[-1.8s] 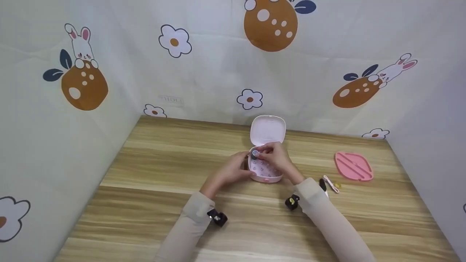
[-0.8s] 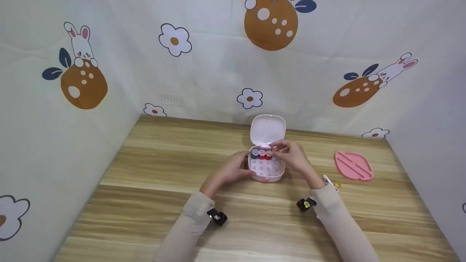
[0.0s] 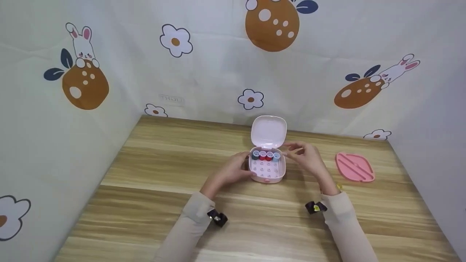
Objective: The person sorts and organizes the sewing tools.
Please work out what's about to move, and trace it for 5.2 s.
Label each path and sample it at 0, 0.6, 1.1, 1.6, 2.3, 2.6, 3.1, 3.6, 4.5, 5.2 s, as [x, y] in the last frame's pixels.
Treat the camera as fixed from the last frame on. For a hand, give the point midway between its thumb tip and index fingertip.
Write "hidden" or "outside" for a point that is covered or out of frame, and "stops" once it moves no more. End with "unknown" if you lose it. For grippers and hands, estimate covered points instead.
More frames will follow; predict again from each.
right hand: [282, 152] [294, 151] [302, 149] [310, 148] [322, 149] [330, 150] [342, 153] [353, 158] [355, 167] [351, 169]

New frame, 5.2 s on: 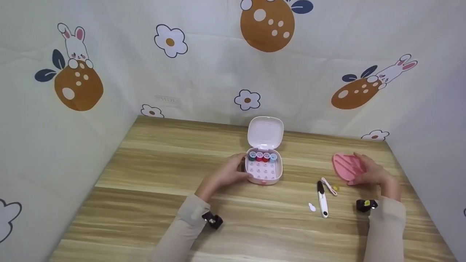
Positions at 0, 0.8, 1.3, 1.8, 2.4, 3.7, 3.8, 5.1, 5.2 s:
pink divided insert tray: [351, 168] [348, 167] [347, 166] [347, 165] [346, 163] [327, 155] [325, 154] [295, 158] [293, 158]
right hand: [349, 170] [351, 172] [348, 170] [348, 170] [345, 167] [327, 158] [326, 157] [296, 162] [294, 162]

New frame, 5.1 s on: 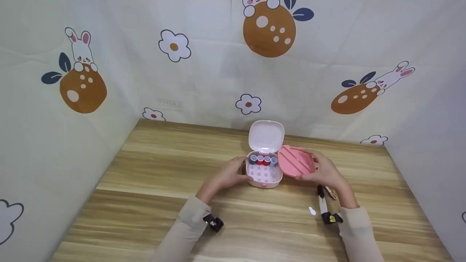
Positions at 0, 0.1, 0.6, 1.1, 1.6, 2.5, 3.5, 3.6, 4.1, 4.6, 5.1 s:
pink divided insert tray: [296, 162] [294, 162] [286, 163] [275, 165] [269, 165] [264, 167] stops
right hand: [296, 165] [294, 166] [286, 167] [276, 169] [271, 169] [265, 170] [267, 170] [268, 169] [274, 168] [287, 167] [299, 169]

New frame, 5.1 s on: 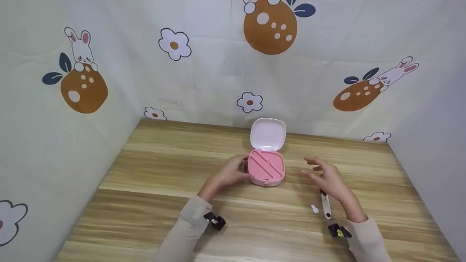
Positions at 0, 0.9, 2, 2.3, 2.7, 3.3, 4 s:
right hand: [301, 167] [324, 180] [326, 189] [325, 189] [325, 188] [328, 185] [328, 181]

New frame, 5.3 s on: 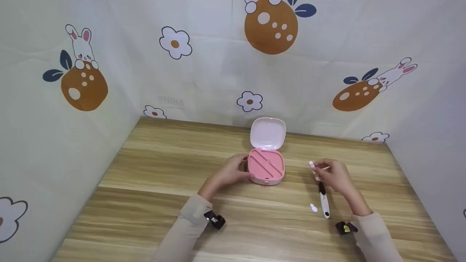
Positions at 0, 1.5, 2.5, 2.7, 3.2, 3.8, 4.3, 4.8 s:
small pink and white needle case: [315, 171] [290, 164] [277, 163] [274, 163] [267, 164] [261, 165] stops
right hand: [311, 170] [286, 164] [271, 159] [268, 160] [261, 161] [256, 163] stops

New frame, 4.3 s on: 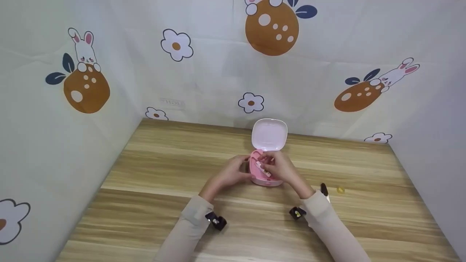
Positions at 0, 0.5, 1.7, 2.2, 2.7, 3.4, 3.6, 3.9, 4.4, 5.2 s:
right hand: [258, 165] [258, 166] [269, 166] [279, 168] [295, 171] [309, 173] [313, 174] [318, 176] [326, 180] [337, 188]

